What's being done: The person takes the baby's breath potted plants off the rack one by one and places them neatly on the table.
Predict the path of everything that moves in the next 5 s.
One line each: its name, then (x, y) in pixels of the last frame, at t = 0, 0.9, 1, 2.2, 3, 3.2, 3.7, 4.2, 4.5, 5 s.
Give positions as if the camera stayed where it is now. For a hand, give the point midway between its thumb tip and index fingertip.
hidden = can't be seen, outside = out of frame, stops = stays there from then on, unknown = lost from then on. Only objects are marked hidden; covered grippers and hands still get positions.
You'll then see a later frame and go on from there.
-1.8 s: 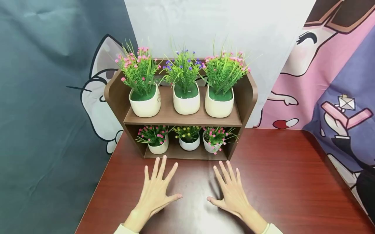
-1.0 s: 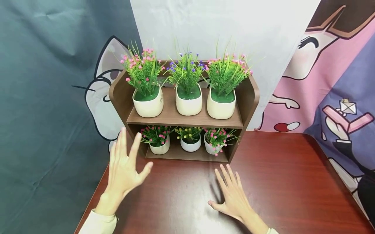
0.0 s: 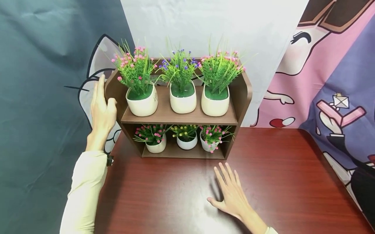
left hand: (105, 86) (109, 79) stops
right hand: (211, 185) (212, 184) (211, 184) (174, 163) (159, 136) (154, 129) (149, 115) (144, 104) (145, 100) (141, 95)

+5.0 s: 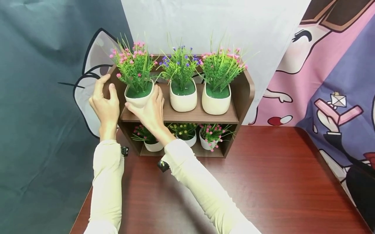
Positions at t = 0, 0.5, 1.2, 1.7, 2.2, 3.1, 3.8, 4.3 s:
pink baby's breath in cream pot: (139, 88) (139, 87) (138, 92) (140, 103) (140, 130) (169, 176) (202, 173) (230, 169)
right hand: (141, 92) (139, 91) (140, 97) (141, 110) (143, 136) (173, 181) (205, 181) (231, 179)

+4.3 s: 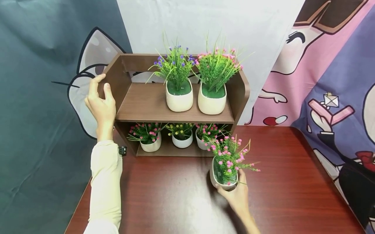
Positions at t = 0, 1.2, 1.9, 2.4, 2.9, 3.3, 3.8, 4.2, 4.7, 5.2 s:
pink baby's breath in cream pot: (226, 169) (241, 151) (236, 145) stops
right hand: (227, 178) (244, 162) (238, 151) (237, 148) (236, 148) (246, 155) (254, 164) (241, 161) (215, 151) (187, 121)

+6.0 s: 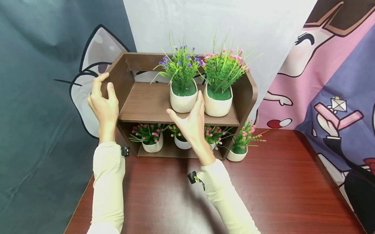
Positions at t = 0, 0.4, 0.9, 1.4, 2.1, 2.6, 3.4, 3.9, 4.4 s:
purple baby's breath in cream pot: (183, 87) (184, 87) (183, 87) (180, 89) (178, 95) (182, 103) (203, 159) (254, 180) (272, 165)
right hand: (184, 99) (186, 95) (186, 95) (183, 100) (182, 107) (185, 116) (206, 167) (255, 192) (272, 175)

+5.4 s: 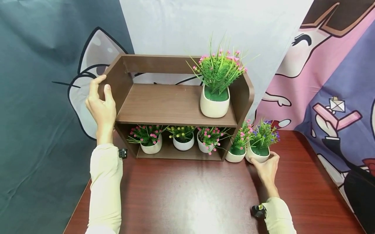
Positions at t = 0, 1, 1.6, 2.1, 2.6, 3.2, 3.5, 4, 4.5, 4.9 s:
bushy pink baby's breath in cream pot: (217, 91) (217, 91) (217, 91) (217, 91) (217, 91) (216, 91) (216, 91) (216, 94) (216, 102) (220, 124)
right hand: (262, 156) (268, 163) (264, 160) (230, 134) (219, 105) (218, 98) (217, 98) (216, 104) (217, 113) (221, 135)

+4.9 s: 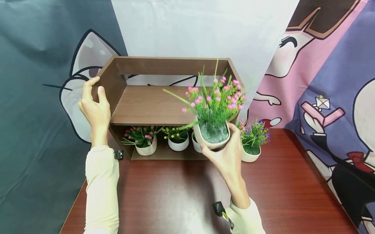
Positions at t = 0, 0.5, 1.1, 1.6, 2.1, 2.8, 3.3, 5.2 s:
bushy pink baby's breath in cream pot: (213, 124) (266, 177) (281, 151) (272, 147) stops
small pink flowers in round white pot: (197, 144) (197, 144) (197, 144) (197, 144) (197, 144) (200, 138) (200, 137) hidden
right hand: (216, 135) (263, 186) (283, 161) (277, 156) (227, 175) (203, 145) (198, 141) unknown

